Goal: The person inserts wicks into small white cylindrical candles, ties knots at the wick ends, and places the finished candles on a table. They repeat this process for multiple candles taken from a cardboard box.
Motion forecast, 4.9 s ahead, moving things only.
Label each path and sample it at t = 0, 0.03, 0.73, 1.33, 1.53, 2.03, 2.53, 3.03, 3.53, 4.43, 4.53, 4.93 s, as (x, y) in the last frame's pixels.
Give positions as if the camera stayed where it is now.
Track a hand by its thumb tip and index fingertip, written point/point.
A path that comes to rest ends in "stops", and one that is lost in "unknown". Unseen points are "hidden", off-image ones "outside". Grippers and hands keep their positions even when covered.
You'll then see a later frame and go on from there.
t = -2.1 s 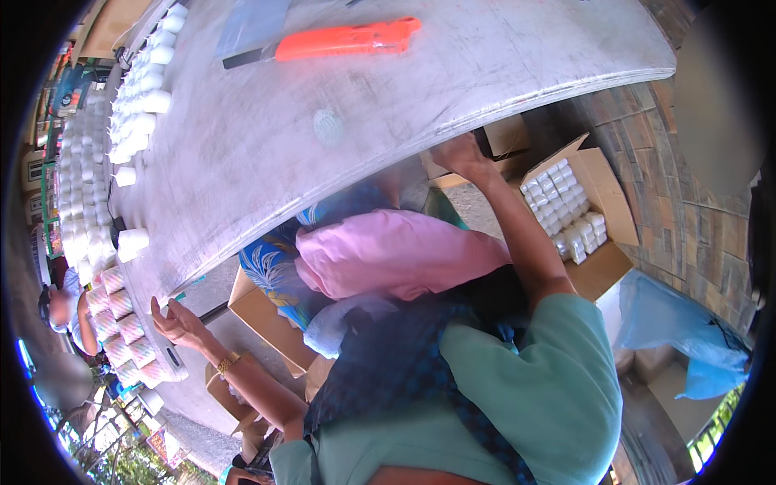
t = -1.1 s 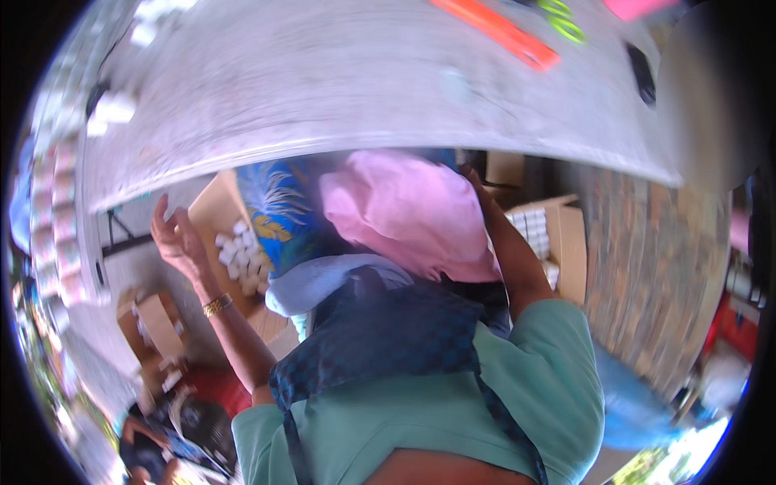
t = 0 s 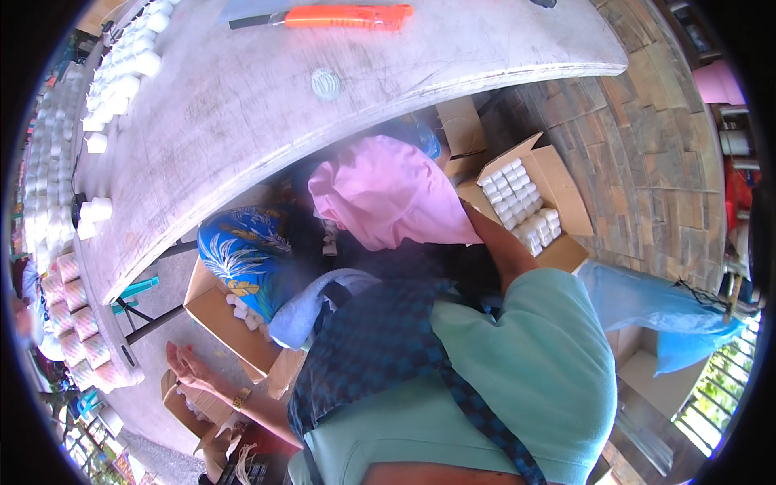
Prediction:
orange-handled knife: (325, 16) (325, 16) (325, 16) (325, 16) (325, 16) (325, 16) (325, 16) (325, 16) (325, 16) (303, 15) outside (274, 197)
long white wick string: hidden hidden (465, 139) (422, 151) (345, 186) (246, 223) (274, 193) (242, 285) (224, 268) (273, 213) (274, 214) (269, 220)
left hand: (178, 352)/(168, 346) (178, 350)/(168, 344) (174, 316)/(164, 309) (191, 292)/(176, 277) (337, 230)/(328, 188) (177, 284)/(184, 270) (196, 290)/(202, 281) (224, 304)/(254, 289) (234, 277)/(214, 256) (221, 194)/(214, 185) (224, 192)/(217, 183) (223, 188)/(218, 187)
right hand: (432, 202)/(431, 199) (431, 202)/(430, 199) (435, 144)/(430, 119) (415, 152)/(410, 149) (367, 199)/(352, 208) unknown

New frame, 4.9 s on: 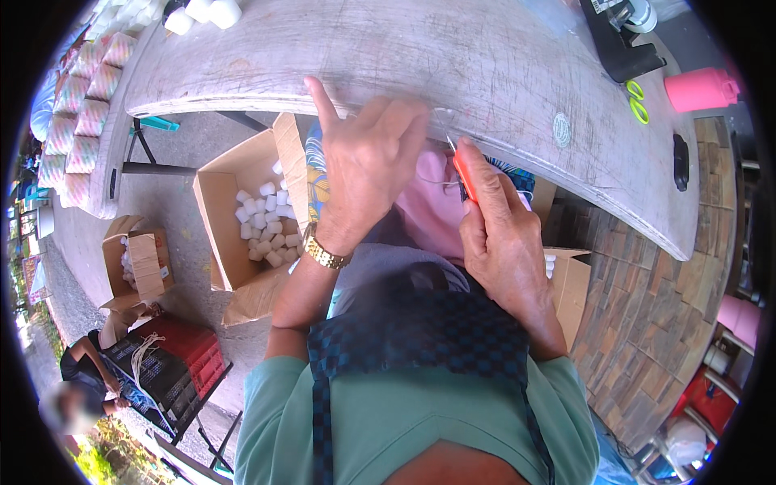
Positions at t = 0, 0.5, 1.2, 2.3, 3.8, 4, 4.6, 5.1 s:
orange-handled knife: (463, 170) (448, 154) (470, 161) (578, 95) stops
long white wick string: (441, 183) (432, 111) (408, 148) (478, 179) hidden hidden hidden hidden
left hand: (417, 115)/(419, 111) (416, 115)/(419, 114) (373, 96)/(368, 95) (387, 170)/(387, 164) (406, 82)/(406, 79) (399, 82)/(394, 80) (385, 81)/(378, 79) (382, 78)/(375, 76)
right hand: (474, 209)/(472, 141) (458, 201)/(461, 127) (482, 197)/(481, 138) (488, 178)/(487, 178) (476, 186)/(477, 187) (477, 191)/(477, 190) (466, 187)/(469, 186) (462, 184)/(467, 185)

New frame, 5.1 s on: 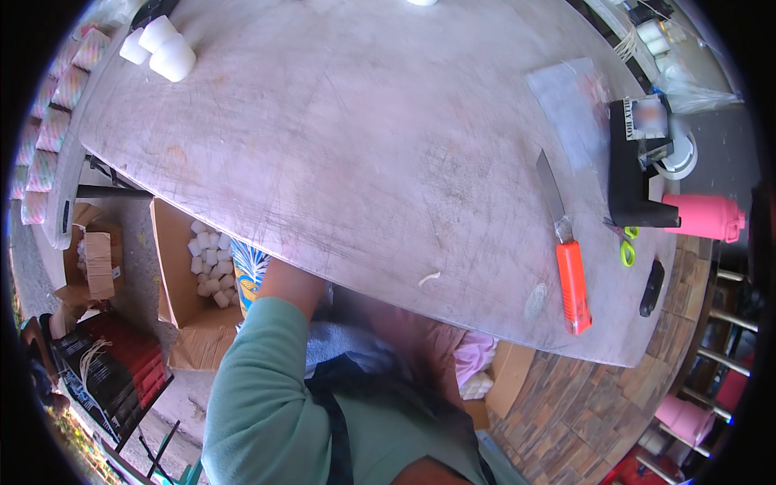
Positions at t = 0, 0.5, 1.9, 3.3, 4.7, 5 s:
small white cylindrical candle: hidden hidden hidden hidden (344, 357) (344, 386)
left hand: (359, 132)/(352, 127) (392, 129)/(384, 123) (354, 170)/(346, 163) (267, 274)/(259, 271) (274, 353)/(339, 299) (339, 411)/(341, 328)
right hand: (416, 290)/(421, 291) (422, 297)/(430, 301) (409, 301)/(416, 307) (430, 287)/(435, 287) (390, 407)/(403, 417) (397, 408)/(412, 418)

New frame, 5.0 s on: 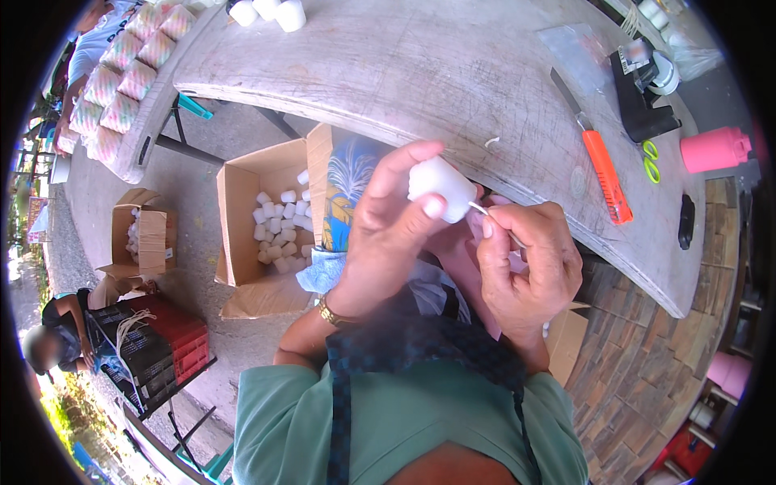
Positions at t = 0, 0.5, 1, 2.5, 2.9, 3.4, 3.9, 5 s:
long white wick string: (480, 209) (471, 219) (467, 211) (471, 229) (458, 198) (479, 224) (465, 207) (447, 205)
small white cylindrical candle: (441, 189) (438, 201) (444, 205) (435, 199) (445, 224) (431, 239) (430, 238) (407, 218)
left hand: (439, 198)/(438, 144) (447, 223)/(442, 165) (450, 216)/(457, 171) (449, 236)/(412, 130) (452, 253)/(450, 156) (458, 239)/(465, 231) (437, 214)/(456, 221) (445, 209)/(439, 198)
right hand: (486, 211)/(501, 208) (477, 215)/(487, 213) (478, 213)/(486, 204) (479, 237)/(479, 219) (491, 229)/(499, 204) (497, 207)/(514, 210) (483, 204)/(497, 204) (456, 210)/(447, 187)

